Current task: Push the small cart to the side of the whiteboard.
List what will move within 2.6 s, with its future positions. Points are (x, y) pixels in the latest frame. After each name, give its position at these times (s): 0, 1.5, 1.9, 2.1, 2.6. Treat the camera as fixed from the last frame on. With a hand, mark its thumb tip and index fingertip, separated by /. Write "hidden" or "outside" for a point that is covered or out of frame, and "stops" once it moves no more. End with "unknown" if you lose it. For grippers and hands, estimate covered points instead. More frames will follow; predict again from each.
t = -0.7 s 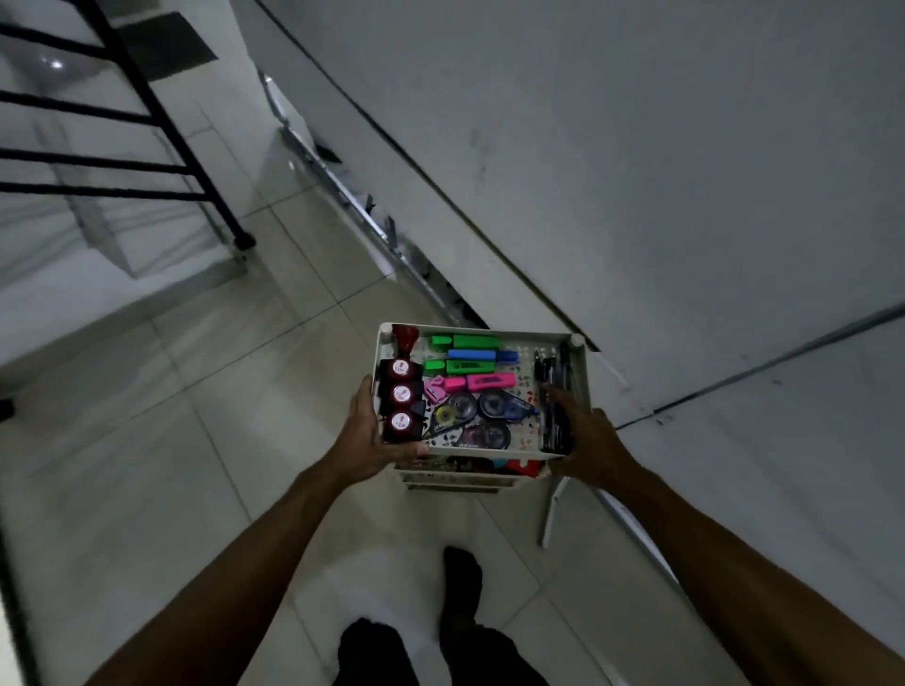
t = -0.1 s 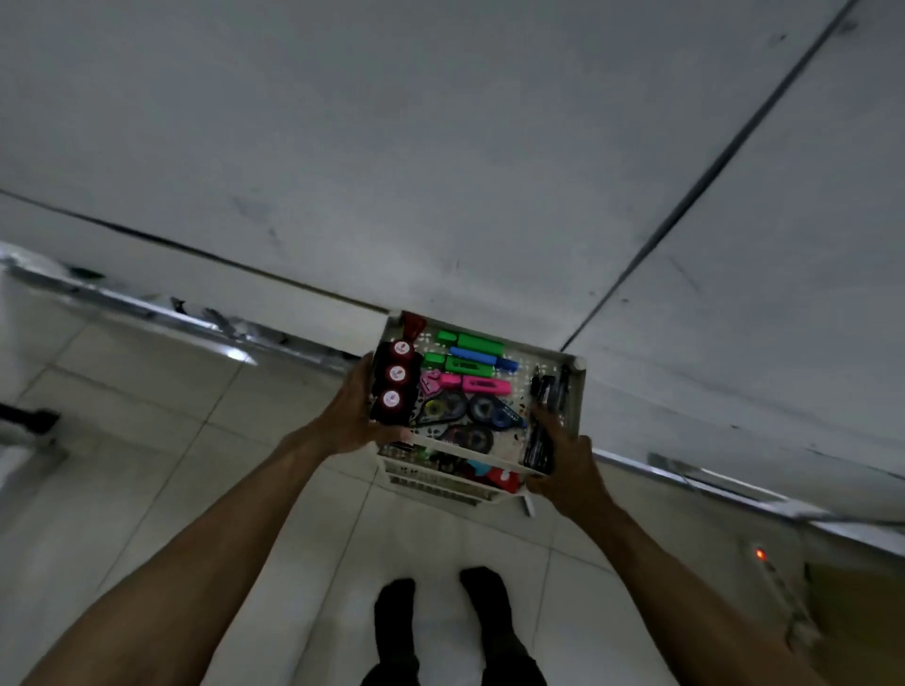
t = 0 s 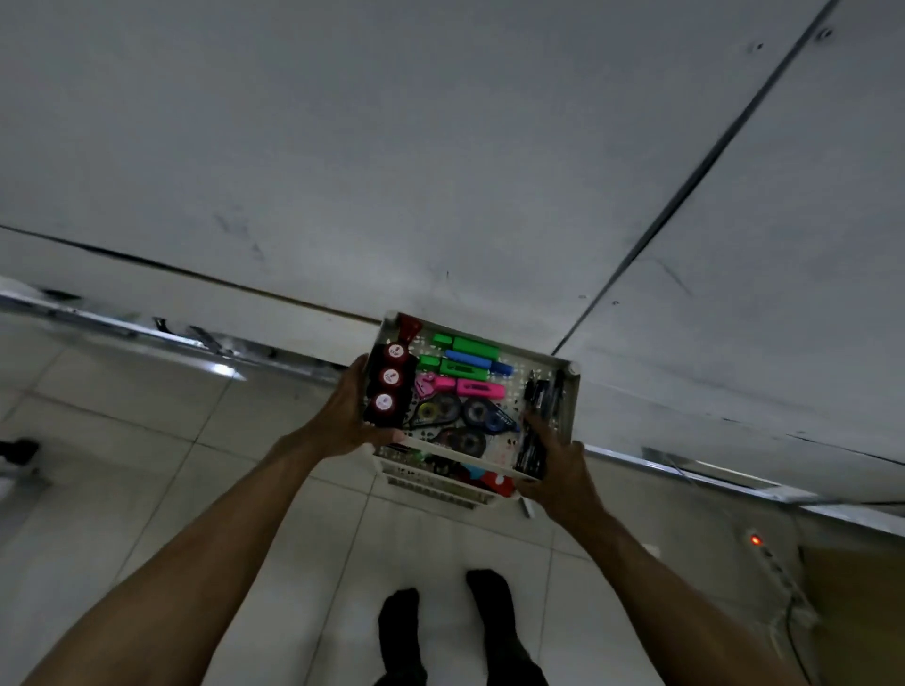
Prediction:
small white tiered cart with stationery: (467, 403) (455, 400) (456, 403) (455, 403) (451, 392)
small red ink bottle: (409, 330) (392, 320) (383, 321) (395, 331) (394, 333)
left hand: (402, 442)/(381, 358) (388, 300)/(397, 318) (391, 319)/(400, 327) (386, 302)/(401, 325) (368, 315)/(386, 322)
right hand: (506, 490)/(529, 412) (386, 327)/(397, 316) (397, 331)/(372, 311) (406, 339)/(385, 320) (411, 359)/(401, 312)

